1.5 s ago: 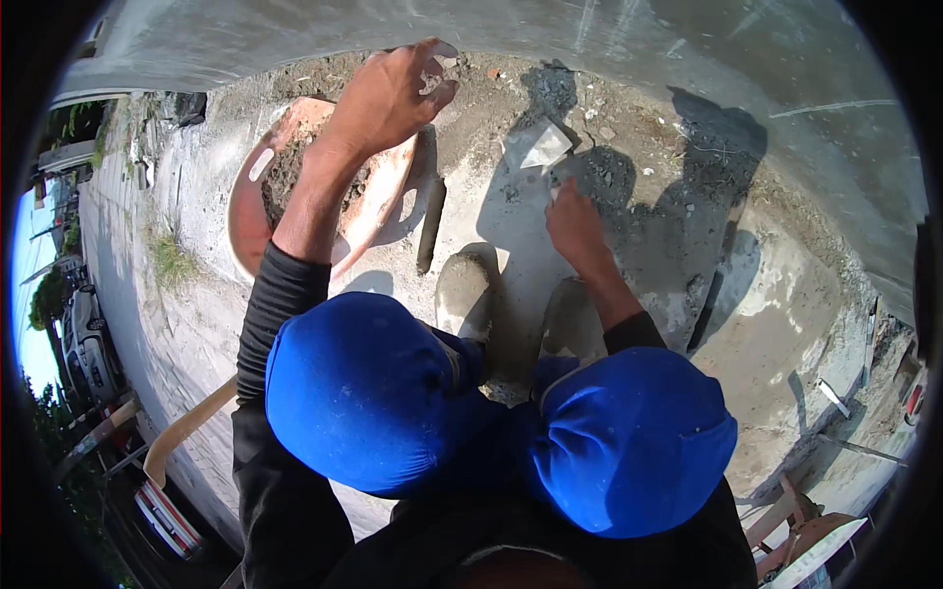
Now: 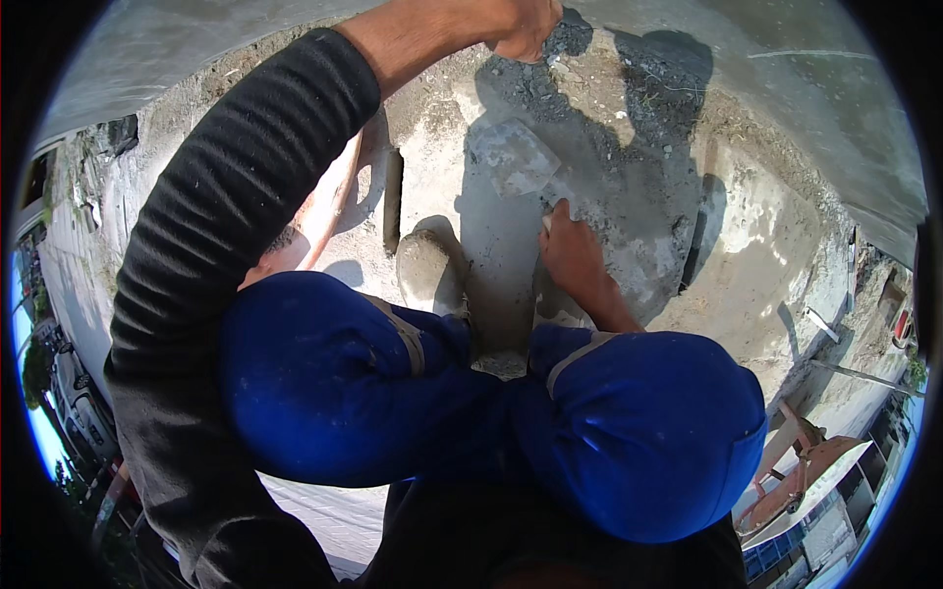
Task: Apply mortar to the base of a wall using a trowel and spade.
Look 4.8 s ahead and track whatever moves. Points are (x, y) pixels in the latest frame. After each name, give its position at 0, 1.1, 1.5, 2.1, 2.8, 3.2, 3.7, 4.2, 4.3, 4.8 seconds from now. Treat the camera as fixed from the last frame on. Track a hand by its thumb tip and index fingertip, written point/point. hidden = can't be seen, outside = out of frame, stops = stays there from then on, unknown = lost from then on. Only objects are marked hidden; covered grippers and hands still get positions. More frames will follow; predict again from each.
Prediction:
metal trowel with wooden handle: (522, 165) (651, 169) (605, 114) (377, 100) (607, 45) (570, 39) (590, 57) (599, 59) (611, 60) (591, 79)
pink plastic scoop basket: (312, 214) (312, 214) (312, 214) (312, 214) (278, 195) stops
left hand: (530, 66)/(522, 50) (484, 88)/(443, 41) (585, 92)/(546, 48) (341, 83)/(296, 86) (371, 254)/(363, 219) (466, 49)/(431, 15) (527, 71)/(513, 30) (548, 75)/(519, 38) (562, 78)/(530, 32) (583, 70)/(559, 48)
right hand: (544, 238)/(562, 218) (639, 201)/(628, 215) (588, 151)/(584, 169) (404, 161)/(417, 158) (631, 91)/(644, 80) (604, 85)/(613, 67) (627, 112)/(633, 91) (634, 115)/(639, 90) (633, 121)/(642, 100) (583, 134)/(594, 137)

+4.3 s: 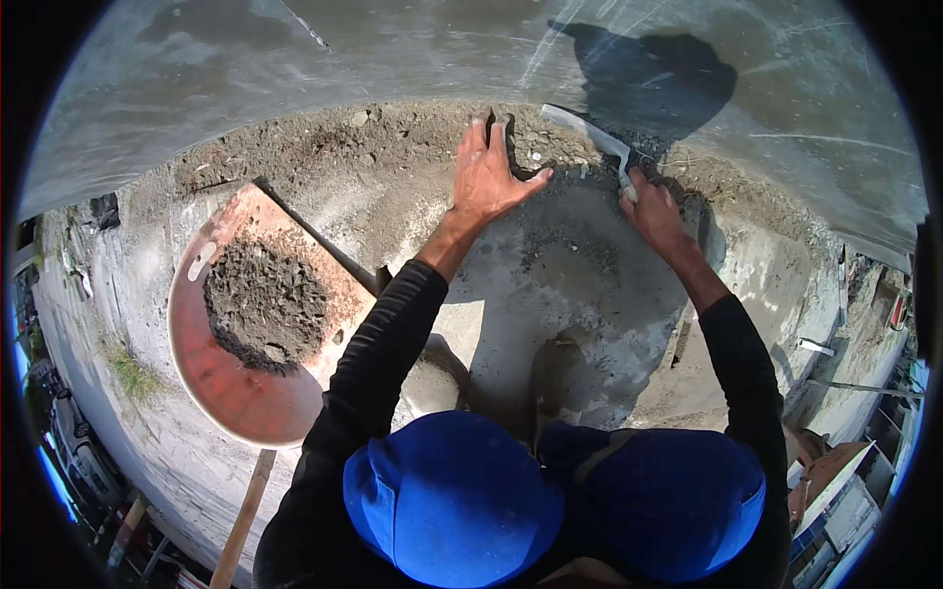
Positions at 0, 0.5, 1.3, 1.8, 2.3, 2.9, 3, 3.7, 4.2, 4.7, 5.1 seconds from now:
metal trowel with wooden handle: (592, 135) (576, 177) (569, 148) (549, 131) (641, 231) (383, 264) (350, 286) (548, 244) (529, 309) (508, 170) (610, 227)
pink plastic scoop basket: (265, 312) (265, 312) (265, 312) (265, 312) (265, 312) (265, 312) (265, 312) (272, 315) (275, 315) (270, 326) (298, 317)
left hand: (545, 175)/(506, 123) (566, 162)/(539, 137) (319, 201)/(281, 177) (478, 184)/(453, 154) (543, 235)/(521, 175) (357, 227)/(338, 213) (267, 292)/(245, 279) (257, 418)/(251, 407) (273, 429)/(263, 416) (269, 432)/(265, 417) (341, 439)/(338, 417)
right hand: (619, 204)/(627, 176) (570, 241)/(581, 242) (597, 222)/(608, 199) (587, 190)/(591, 164) (625, 301)/(633, 293) (427, 331)/(435, 317) (408, 347)/(405, 320) (576, 326)/(585, 303) (572, 356)/(577, 331) (547, 234)/(554, 210) (620, 299)/(644, 268)

